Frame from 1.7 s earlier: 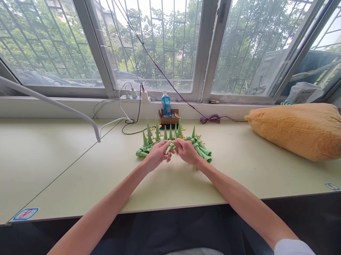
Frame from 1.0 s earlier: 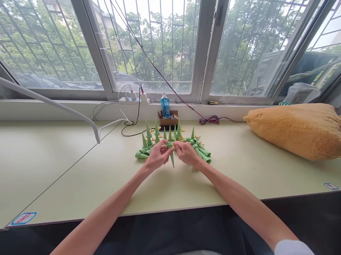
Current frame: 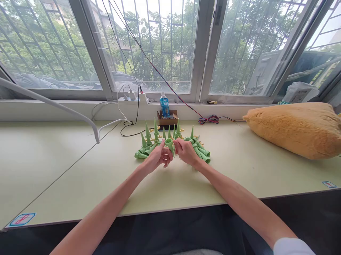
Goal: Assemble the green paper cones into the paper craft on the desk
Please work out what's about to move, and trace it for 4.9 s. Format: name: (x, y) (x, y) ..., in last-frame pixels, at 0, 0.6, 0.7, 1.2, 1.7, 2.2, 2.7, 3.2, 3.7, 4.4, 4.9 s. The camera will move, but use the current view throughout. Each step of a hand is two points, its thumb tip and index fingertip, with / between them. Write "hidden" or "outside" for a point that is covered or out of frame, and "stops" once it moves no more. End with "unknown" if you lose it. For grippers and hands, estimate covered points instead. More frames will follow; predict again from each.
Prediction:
left hand: (166, 139)/(170, 158) (167, 141)/(174, 158) (167, 141)/(174, 159) (177, 149)/(177, 153) (178, 154)/(174, 151) (171, 142)/(168, 147) (171, 143)/(171, 147) (174, 149)/(170, 148) (172, 144)/(170, 140) (169, 141)/(174, 153) (174, 145)/(173, 151)

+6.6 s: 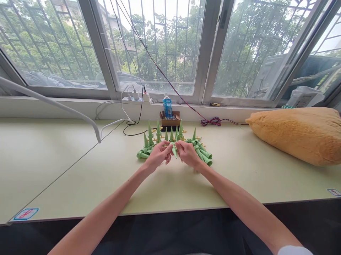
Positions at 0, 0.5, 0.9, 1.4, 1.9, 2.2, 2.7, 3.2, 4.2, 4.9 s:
left hand: (175, 144)/(172, 147) (176, 149)/(173, 147) (177, 148)/(174, 145) (173, 142)/(175, 153) (179, 150)/(175, 153) (178, 152)/(176, 150) (178, 151)/(177, 153) (177, 149)/(173, 154) (176, 148)/(178, 151) (176, 148)/(179, 151)
right hand: (176, 143)/(180, 152) (177, 143)/(182, 154) (177, 144)/(182, 152) (177, 141)/(180, 151) (177, 142)/(183, 150) (178, 143)/(183, 154) (177, 144)/(183, 155) (176, 145)/(183, 154) (174, 150)/(181, 155) (173, 152)/(178, 156)

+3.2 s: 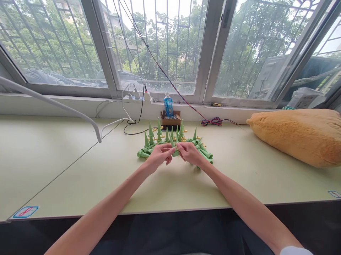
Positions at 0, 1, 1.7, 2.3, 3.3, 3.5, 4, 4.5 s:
green paper cone: (174, 147) (173, 147) (173, 148) (168, 145) (168, 146) (168, 147) (170, 152) (170, 153)
left hand: (178, 149)/(174, 154) (176, 148)/(179, 151) (177, 148)/(179, 151) (172, 143)/(168, 144) (171, 145)/(168, 145) (172, 147)/(168, 147) (173, 153)/(170, 154) (170, 144)/(167, 145)
right hand: (177, 144)/(183, 154) (174, 149)/(181, 155) (174, 151)/(178, 156) (174, 146)/(180, 153) (171, 163)/(170, 165) (176, 161)/(177, 162) (179, 154)/(180, 155) (178, 147)/(179, 150)

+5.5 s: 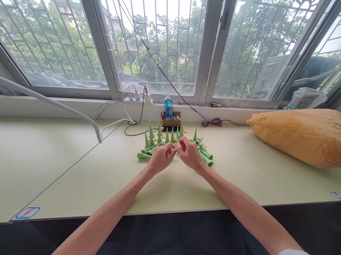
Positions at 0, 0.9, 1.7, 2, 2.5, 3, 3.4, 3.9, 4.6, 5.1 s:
green paper cone: (171, 154) (171, 154) (171, 151) (167, 148) stops
small yellow paper piece: (175, 149) (174, 145) (179, 140) (178, 140) (176, 141) (176, 142) (174, 144) (172, 145) stops
left hand: (176, 150)/(175, 152) (172, 146)/(172, 150) (173, 151)/(169, 156) (170, 142)/(168, 146) (169, 141)/(168, 144) (169, 140)/(168, 143) (171, 141)/(169, 145) stops
right hand: (179, 145)/(179, 147) (178, 144)/(177, 147) (180, 142)/(178, 142) (180, 142)/(177, 143) (178, 143)/(176, 145) (178, 143)/(176, 146) (176, 145)/(174, 148) (174, 147)/(173, 149) (174, 146)/(178, 154) (174, 148)/(174, 150)

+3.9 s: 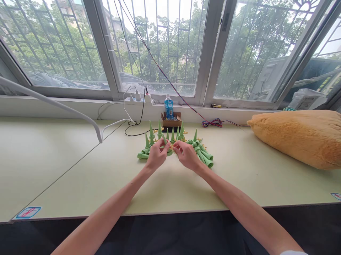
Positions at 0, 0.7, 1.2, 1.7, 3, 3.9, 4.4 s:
right hand: (174, 148)/(173, 149) (174, 146)/(178, 154) (174, 149)/(174, 150) (173, 147)/(177, 154) (172, 150)/(173, 150) (172, 150)/(174, 152) (172, 149)/(177, 156)

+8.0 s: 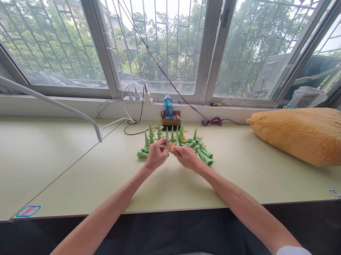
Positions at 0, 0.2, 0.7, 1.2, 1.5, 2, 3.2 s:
left hand: (173, 144)/(171, 146) (173, 144)/(171, 146) (174, 146)/(171, 152) (174, 147)/(173, 149) (168, 143)/(168, 144) (166, 151)/(167, 148) (165, 152)/(164, 152)
right hand: (172, 150)/(176, 158) (172, 150)/(175, 158) (171, 151)/(178, 157) (174, 152)/(175, 157) (177, 151)/(179, 155) (174, 152)/(177, 153) (173, 151)/(173, 150)

